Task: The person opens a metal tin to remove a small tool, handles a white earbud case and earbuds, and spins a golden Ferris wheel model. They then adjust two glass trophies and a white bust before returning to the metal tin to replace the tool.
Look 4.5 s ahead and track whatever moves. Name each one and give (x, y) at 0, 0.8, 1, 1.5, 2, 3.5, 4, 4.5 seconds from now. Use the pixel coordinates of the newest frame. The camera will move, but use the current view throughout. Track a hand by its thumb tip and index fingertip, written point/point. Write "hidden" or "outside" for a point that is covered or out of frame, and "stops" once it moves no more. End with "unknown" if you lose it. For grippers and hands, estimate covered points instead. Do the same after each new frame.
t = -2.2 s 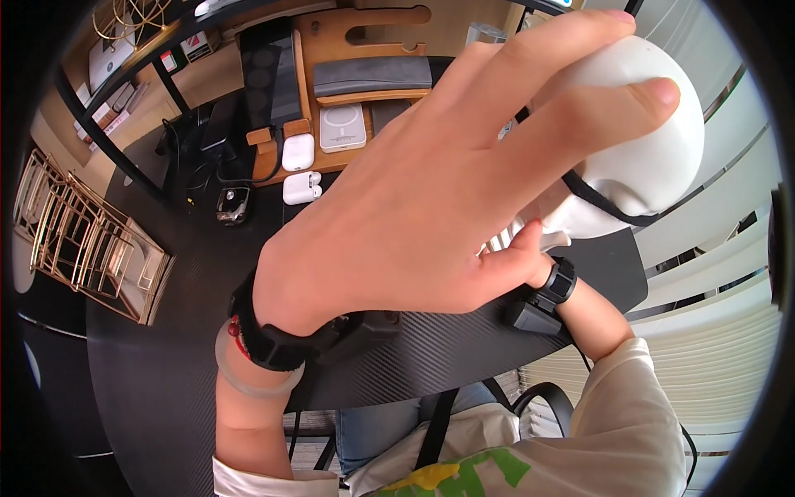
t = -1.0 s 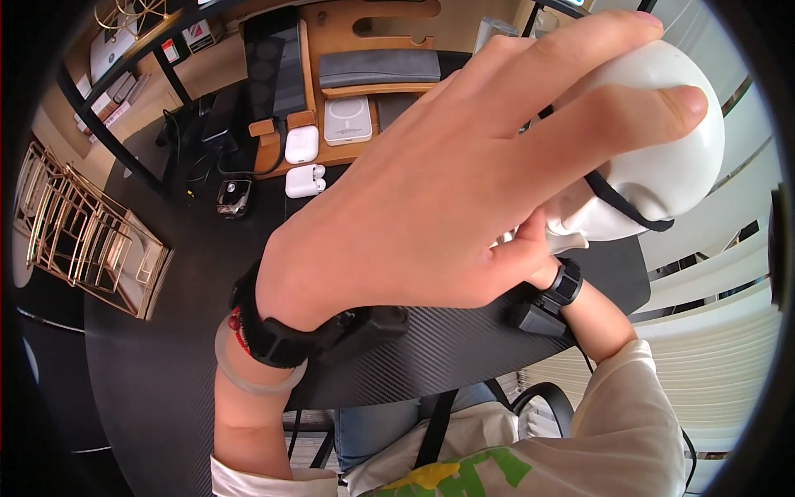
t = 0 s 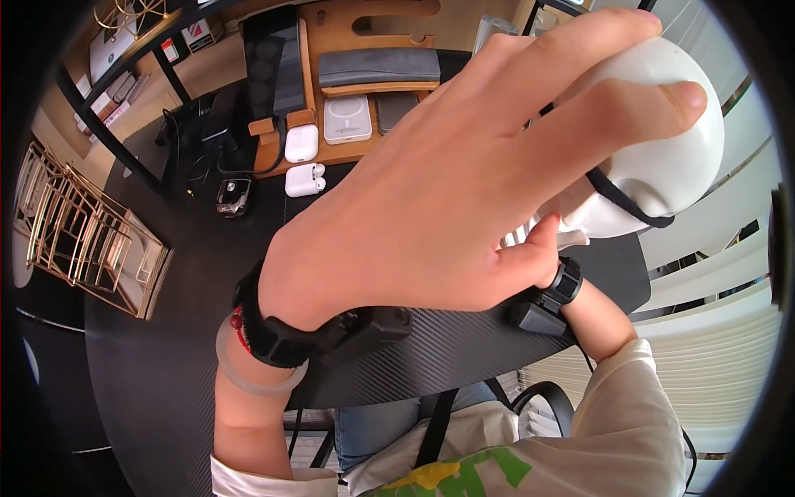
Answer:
white bust statue: (604, 209) (604, 209) (602, 208) (602, 207) (601, 207) (591, 212) (589, 217) (592, 227)
black elastic band: (624, 203) (621, 203) (619, 202) (619, 202) (618, 201) (630, 206) (634, 209) (645, 208)
right hand: (459, 265)/(451, 211) (455, 265)/(449, 206) (446, 262)/(441, 206) (449, 265)/(449, 211) (453, 258)/(445, 210) (460, 273)/(450, 213) (465, 246)/(487, 254) (472, 247)/(465, 220)

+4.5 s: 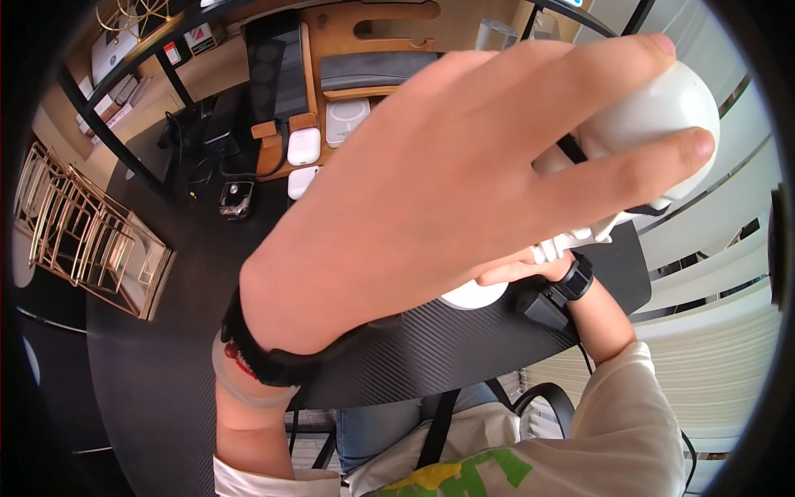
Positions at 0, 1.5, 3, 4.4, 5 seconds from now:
white bust statue: (591, 227) (584, 195) (573, 200) (574, 205) (566, 201)
black elastic band: (643, 209) (606, 181) (555, 193) (606, 191) (598, 178)
right hand: (473, 248)/(466, 221) (453, 268)/(435, 263) (440, 256)/(440, 244) (450, 257)/(448, 243) (446, 258)/(442, 244)

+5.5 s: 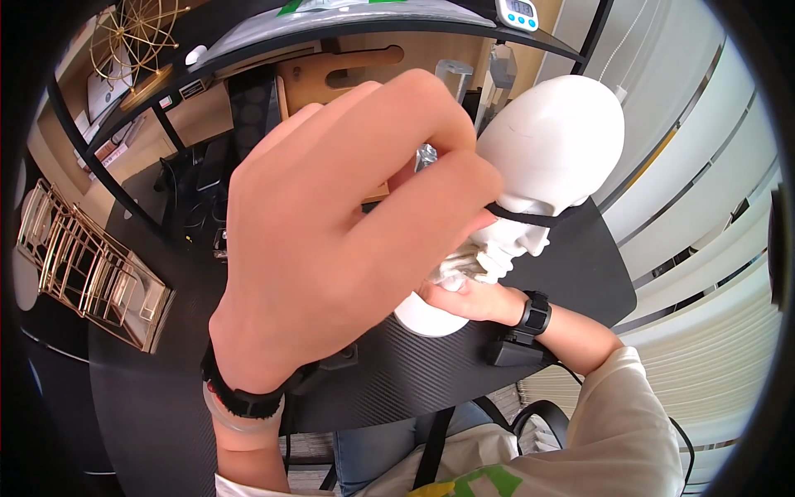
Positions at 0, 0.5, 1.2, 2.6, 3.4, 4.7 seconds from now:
left hand: (445, 219)/(462, 187) (446, 217)/(456, 193) (432, 208)/(453, 185) (439, 203)/(431, 176) (453, 203)/(450, 178) (434, 220)/(464, 192)

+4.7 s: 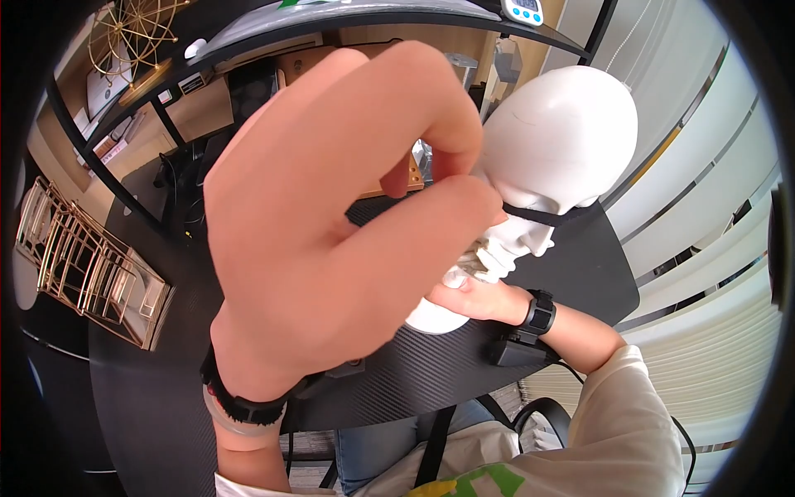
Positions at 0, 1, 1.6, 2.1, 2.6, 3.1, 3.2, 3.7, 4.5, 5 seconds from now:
white bust statue: (515, 230) (516, 231) (514, 229) (512, 228) (510, 228) (606, 196) (605, 177) (558, 115) (551, 112) (551, 106)
black elastic band: (527, 214) (528, 213) (516, 210) (513, 208) (506, 210) (629, 162) (628, 146) (579, 81) (567, 79) (566, 73)
left hand: (444, 216)/(477, 188) (443, 201)/(452, 171) (451, 200)/(512, 62) (431, 191)/(500, 89) (313, 169)/(353, 142) (154, 230)/(165, 226) (124, 206)/(137, 192) (88, 200)/(109, 102) unknown
right hand: (418, 284)/(416, 271) (417, 284)/(417, 273) (416, 287)/(414, 276) (416, 287)/(414, 276) (414, 292)/(415, 273) (534, 228)/(541, 211) (541, 209)/(550, 194) (515, 145)/(536, 146) (506, 184)/(546, 136) (512, 173)/(554, 134)

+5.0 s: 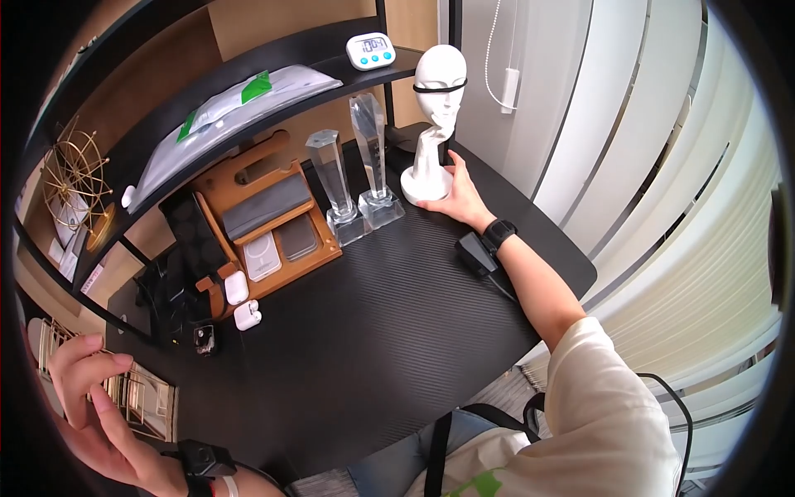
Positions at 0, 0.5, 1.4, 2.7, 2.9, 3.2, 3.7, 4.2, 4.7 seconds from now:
black elastic band: (439, 89) (434, 88) (436, 91) (431, 93) (431, 93) (400, 103) stops
left hand: (89, 393)/(53, 338) (92, 398)/(100, 375) (101, 393)/(114, 373) (102, 410)/(77, 364) (91, 421)/(80, 381) unknown
right hand: (421, 205)/(452, 151) (421, 202)/(457, 149) (422, 202)/(453, 163) (421, 202)/(452, 165) (427, 204)/(454, 162) (412, 194)/(425, 181) (363, 186)/(385, 185) (373, 184)/(391, 176) (379, 198)/(414, 187)

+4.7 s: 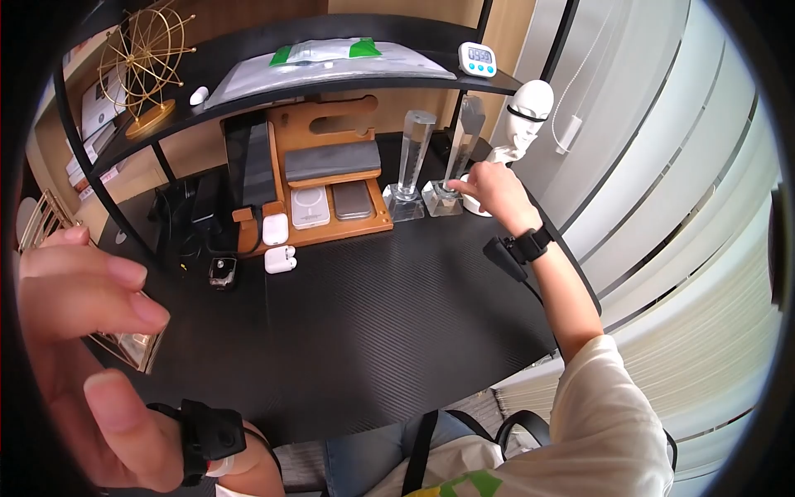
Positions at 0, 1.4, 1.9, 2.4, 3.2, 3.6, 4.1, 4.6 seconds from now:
left hand: (92, 371)/(122, 312) (123, 374)/(93, 236) (144, 356)/(111, 223) (150, 351)/(121, 187) (115, 345)/(102, 235) (127, 354)/(137, 240) (125, 346)/(143, 240) (137, 343)/(156, 236)
right hand: (449, 188)/(478, 190) (399, 181)/(417, 184) (400, 185)/(417, 189) (400, 189)/(416, 187) (458, 188)/(478, 170) (444, 179)/(461, 174) stops

